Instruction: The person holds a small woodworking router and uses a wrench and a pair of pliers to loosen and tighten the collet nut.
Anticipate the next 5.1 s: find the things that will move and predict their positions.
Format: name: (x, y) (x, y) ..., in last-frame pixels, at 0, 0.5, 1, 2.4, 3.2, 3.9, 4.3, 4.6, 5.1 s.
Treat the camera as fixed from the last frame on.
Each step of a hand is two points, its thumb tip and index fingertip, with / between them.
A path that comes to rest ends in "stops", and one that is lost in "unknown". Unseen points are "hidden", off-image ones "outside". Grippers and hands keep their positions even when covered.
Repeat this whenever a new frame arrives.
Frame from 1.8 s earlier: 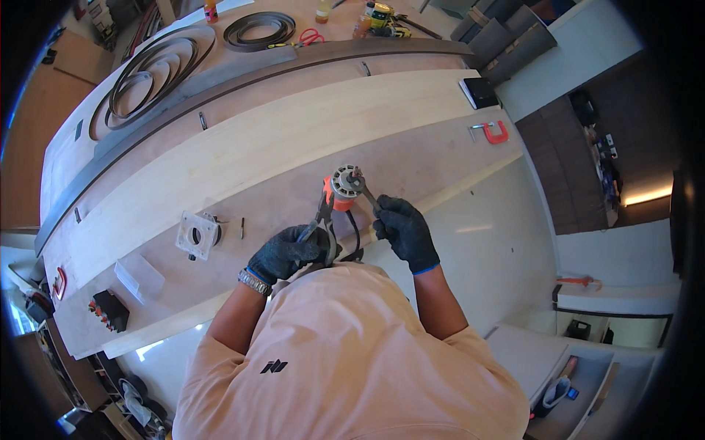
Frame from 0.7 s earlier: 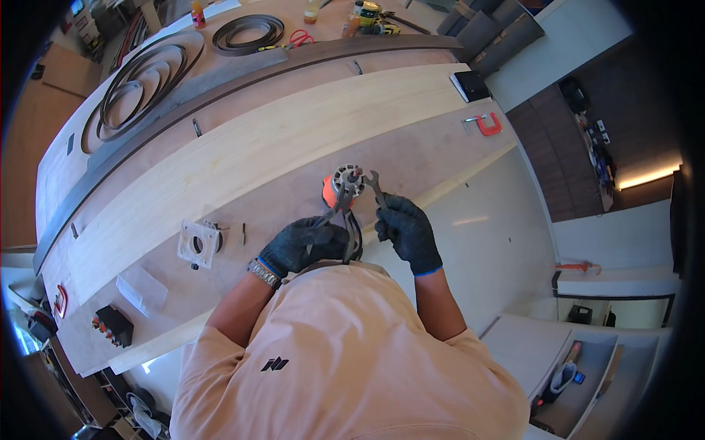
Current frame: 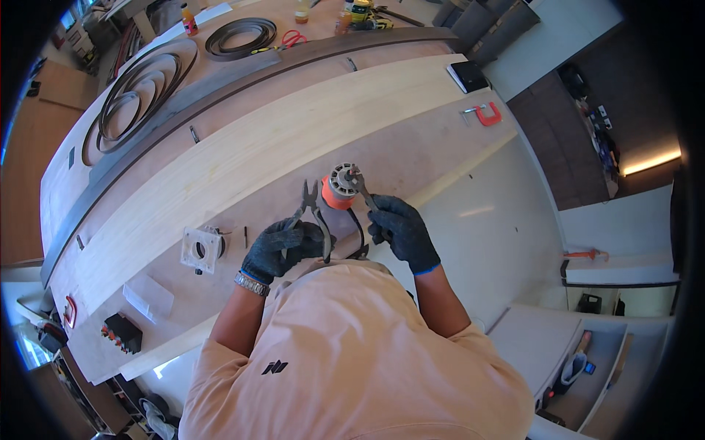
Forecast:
metal pliers: (310, 209) (308, 212) (318, 211) (342, 202) (335, 199) (339, 199) (345, 200) stops
small open-end wrench: (367, 196) (357, 201) (353, 197) (355, 198) (358, 197) (358, 198) (358, 200) (356, 212) (353, 234)
left hand: (296, 233)/(313, 229) (297, 236)/(312, 233) (298, 233)/(314, 234) (323, 221)/(334, 227) (308, 212)/(325, 216) (311, 203)/(331, 207) (328, 210)/(349, 207) (323, 212)/(336, 206) (336, 201)/(356, 206)
right hand: (377, 211)/(370, 203) (362, 215)/(356, 203) (356, 212)/(351, 201) (361, 210)/(351, 201) (365, 207)/(353, 202) (368, 206)/(357, 203) (365, 204)/(353, 199) (371, 198)/(348, 196) (354, 211)/(349, 208)

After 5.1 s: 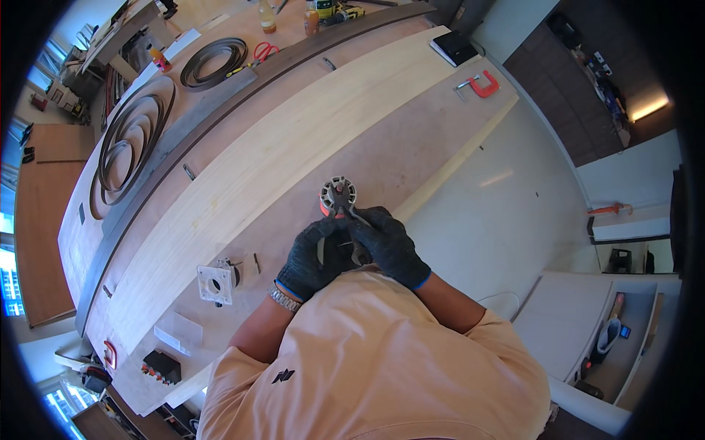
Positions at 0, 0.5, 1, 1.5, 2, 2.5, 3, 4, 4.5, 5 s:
metal pliers: (343, 212) (340, 211) (339, 212) (340, 214) (344, 220) (350, 218) (352, 216) (353, 212) (358, 210) (364, 222)
small open-end wrench: (355, 249) (352, 237) (346, 219) hidden hidden hidden hidden hidden (350, 213) (344, 223)
left hand: (332, 220)/(354, 220) (319, 209)/(362, 215) (324, 212)/(344, 227) (326, 217)/(347, 222) (335, 217)/(361, 215) (360, 249)/(358, 227) (352, 250)/(353, 217) (350, 228)/(355, 225) (365, 236)/(367, 223) (346, 237)/(353, 232)
right hand: (354, 223)/(350, 220) (360, 219)/(353, 212) (360, 219)/(353, 211) (327, 261)/(362, 195) (343, 266)/(358, 196) (349, 261)/(359, 190) (350, 264)/(368, 196) (351, 249)/(369, 192) (360, 261)/(370, 189) (377, 255)/(364, 193)

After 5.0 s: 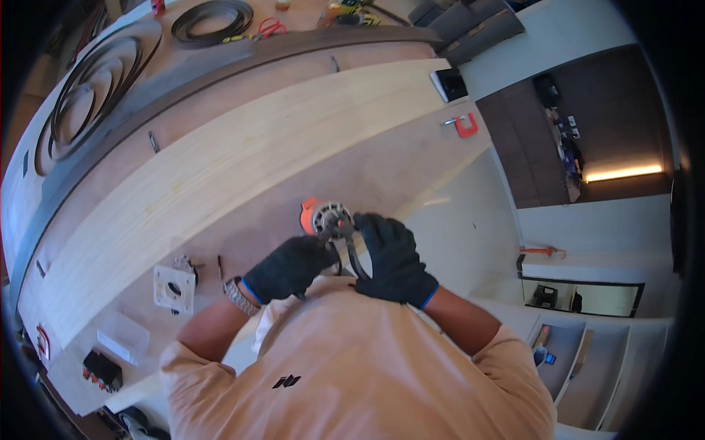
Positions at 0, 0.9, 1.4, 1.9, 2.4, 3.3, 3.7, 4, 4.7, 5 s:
metal pliers: (351, 243) (344, 230) (343, 230) (349, 227) (355, 216) (356, 223) (357, 227) (350, 231) stops
small open-end wrench: (328, 240) (328, 227) (325, 229) (321, 230) (315, 220) (313, 216) (323, 226) (330, 229) (329, 231) (320, 229)
left hand: (329, 255)/(335, 250) (337, 246)/(340, 231) (333, 228)/(349, 233) (324, 238)/(330, 245) (310, 223)/(308, 231) (302, 221)/(296, 226) (314, 252)/(319, 243) (332, 234)/(336, 241) (329, 240)/(336, 245) (314, 239)/(317, 241)
right hand: (357, 276)/(360, 216) (343, 278)/(360, 208) (342, 274)/(360, 207) (363, 265)/(359, 197) (384, 241)/(355, 191) (386, 245)/(352, 202) (377, 259)/(355, 201) (362, 275)/(358, 204) (355, 277)/(359, 205) (368, 272)/(359, 199)

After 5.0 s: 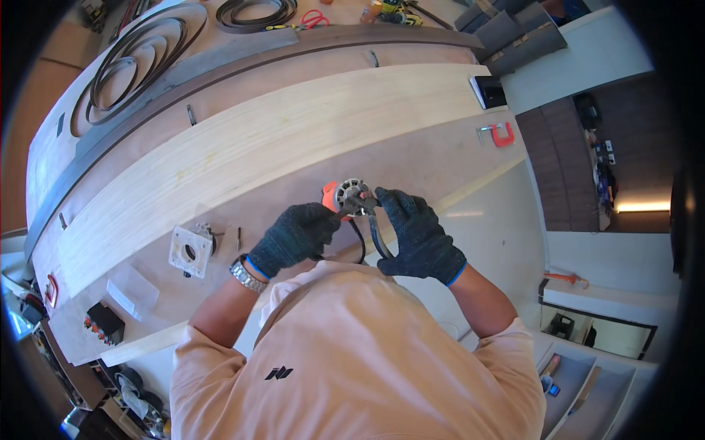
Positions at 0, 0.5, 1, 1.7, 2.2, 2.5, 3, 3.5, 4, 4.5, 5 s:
orange trim router: (346, 197) (348, 201) (350, 203) (347, 202) (347, 200) (349, 207) (349, 202) (353, 201) (354, 203) (353, 201) (364, 201)
small open-end wrench: (342, 213) (338, 195) (345, 195) (341, 196) (341, 194) (343, 200) (342, 197) (344, 204) (346, 210) (349, 213) (359, 208)
left hand: (334, 222)/(337, 225) (326, 193)/(322, 196) (337, 197)/(326, 194) (330, 193)/(318, 182) (332, 196)/(319, 184) (334, 197)/(322, 187) (334, 200)/(317, 190) (336, 208)/(321, 204) (338, 215)/(323, 217) (346, 222)/(329, 222) (350, 215)/(336, 212)
right hand: (384, 265)/(384, 190) (411, 232)/(377, 187) (411, 223)/(372, 189) (392, 231)/(371, 191) (363, 219)/(372, 204) (368, 226)/(377, 207) (363, 231)/(378, 214) (360, 227)/(373, 220) (361, 237)/(379, 221) (368, 258)/(376, 227) (359, 259)/(379, 211)

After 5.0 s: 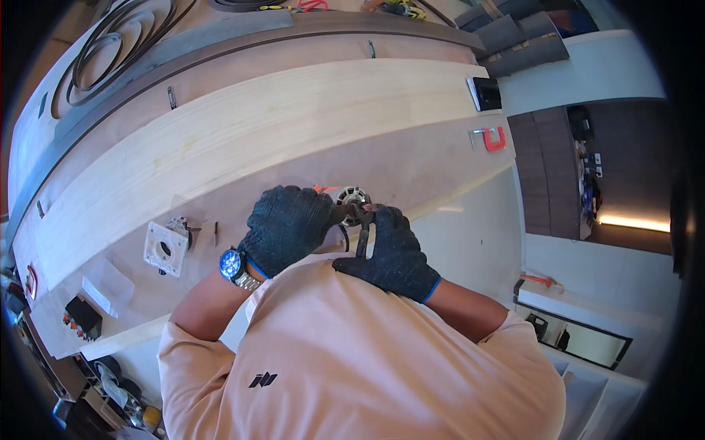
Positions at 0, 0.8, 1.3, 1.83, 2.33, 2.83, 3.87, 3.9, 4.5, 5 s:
orange trim router: (349, 202) (340, 204) (335, 204) (336, 205) (337, 204) (340, 201) (335, 200) (335, 202) stops
small open-end wrench: (344, 210) (334, 211) (335, 223) (340, 225) (343, 222) (349, 220) (348, 214) (348, 214) hidden hidden
left hand: (334, 217)/(320, 213) (324, 221)/(310, 217) (336, 239)/(335, 246) (338, 252)/(343, 241) (344, 235)/(350, 239) (352, 230)/(352, 237) (343, 216)/(354, 227) (343, 215)/(354, 227) (359, 224)/(374, 231) (362, 228)/(374, 229)
right hand: (341, 264)/(364, 214) (372, 248)/(372, 195) (369, 250)/(373, 201) (357, 261)/(371, 215) (358, 255)/(374, 213) (351, 251)/(377, 214) (356, 249)/(373, 209) (356, 249)/(373, 211) (359, 234)/(376, 217) (362, 235)/(376, 217)

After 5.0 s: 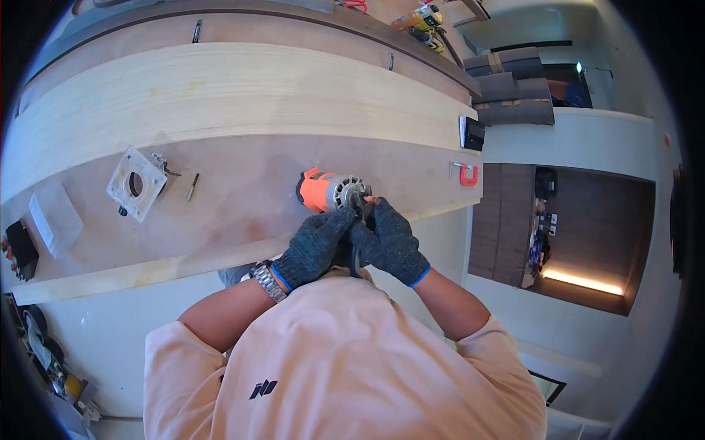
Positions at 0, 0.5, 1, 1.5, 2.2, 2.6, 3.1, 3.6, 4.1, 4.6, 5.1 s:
metal pliers: (359, 221) (350, 224) (355, 220) (338, 213) (327, 217) (336, 227) (332, 220) (332, 216) (325, 221) (339, 225) (341, 226)
left hand: (355, 217)/(361, 223) (346, 206)/(353, 222) (339, 223)/(332, 215) (321, 220)/(311, 205) (321, 221)/(313, 210) (349, 260)/(311, 207) (345, 269)/(312, 202) (353, 267)/(305, 199) (349, 267)/(302, 206) (354, 269)/(329, 209) (351, 268)/(330, 209)
right hand: (349, 225)/(364, 213) (345, 217)/(357, 208) (352, 201)/(340, 217) (359, 209)/(331, 215) (337, 209)/(317, 212) (342, 213)/(318, 206) (327, 190)/(299, 201) (323, 190)/(296, 196) (345, 190)/(319, 214) (331, 201)/(299, 212) (344, 207)/(321, 234)

